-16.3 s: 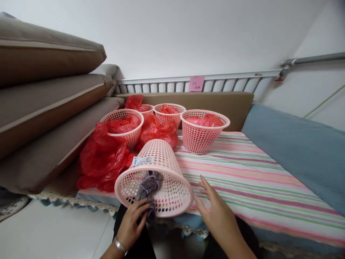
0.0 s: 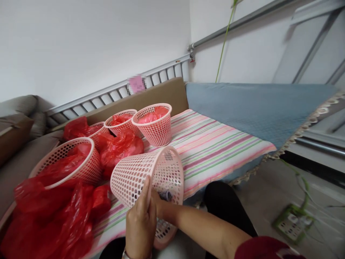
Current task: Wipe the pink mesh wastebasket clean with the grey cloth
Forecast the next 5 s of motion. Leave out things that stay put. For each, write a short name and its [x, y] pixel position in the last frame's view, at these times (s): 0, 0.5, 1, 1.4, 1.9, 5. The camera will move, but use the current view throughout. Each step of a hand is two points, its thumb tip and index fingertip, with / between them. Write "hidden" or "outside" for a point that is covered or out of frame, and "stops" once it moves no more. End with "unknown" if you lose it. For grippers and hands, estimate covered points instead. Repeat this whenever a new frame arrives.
pink mesh wastebasket: [149, 189] [151, 187] [151, 190] [151, 190] [145, 196] [145, 188]
grey cloth: hidden hidden hidden [162, 210] [153, 221] [164, 192]
left hand: [149, 197]/[147, 177] [145, 197]/[146, 178] [144, 186]/[146, 169] [140, 202]/[136, 184] [129, 198]/[133, 182] [140, 179]/[140, 163]

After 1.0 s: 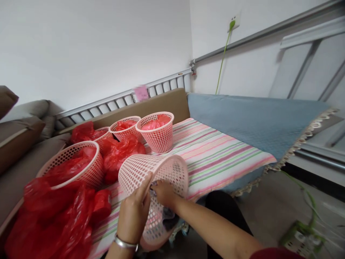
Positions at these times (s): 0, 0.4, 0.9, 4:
pink mesh wastebasket: [154, 193] [153, 193] [148, 198] [148, 192]
grey cloth: hidden [163, 217] [153, 228] [165, 199]
left hand: [148, 189]/[150, 172] [143, 204]/[140, 187] [133, 199]/[137, 184] [143, 182]/[144, 167]

